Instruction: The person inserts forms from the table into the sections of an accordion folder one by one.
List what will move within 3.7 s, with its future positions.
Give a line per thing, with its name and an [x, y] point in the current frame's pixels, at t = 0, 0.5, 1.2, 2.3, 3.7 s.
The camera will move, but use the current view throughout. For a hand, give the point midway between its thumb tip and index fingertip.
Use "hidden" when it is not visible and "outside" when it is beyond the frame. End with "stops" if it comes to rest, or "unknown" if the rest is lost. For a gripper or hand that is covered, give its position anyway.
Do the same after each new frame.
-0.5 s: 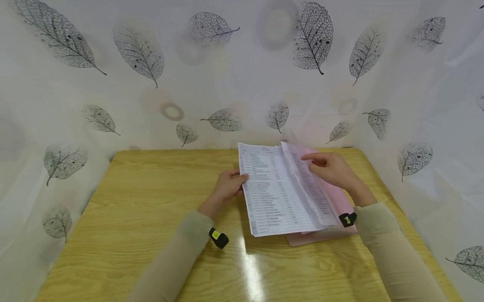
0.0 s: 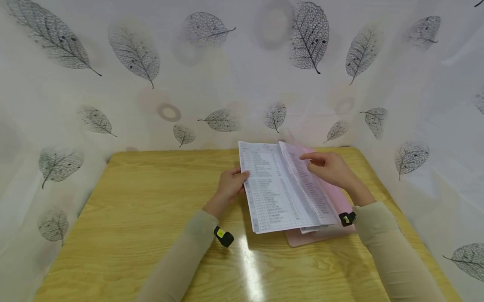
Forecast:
white printed form: [278, 187] [287, 189] [292, 187] [295, 187] hidden
pink accordion folder with papers: [316, 195] [316, 195] [312, 194] [310, 194] [305, 197]
left hand: [250, 171] [261, 174] [272, 174] [276, 179] [268, 179]
right hand: [306, 162] [304, 162] [302, 161] [303, 161] [292, 166]

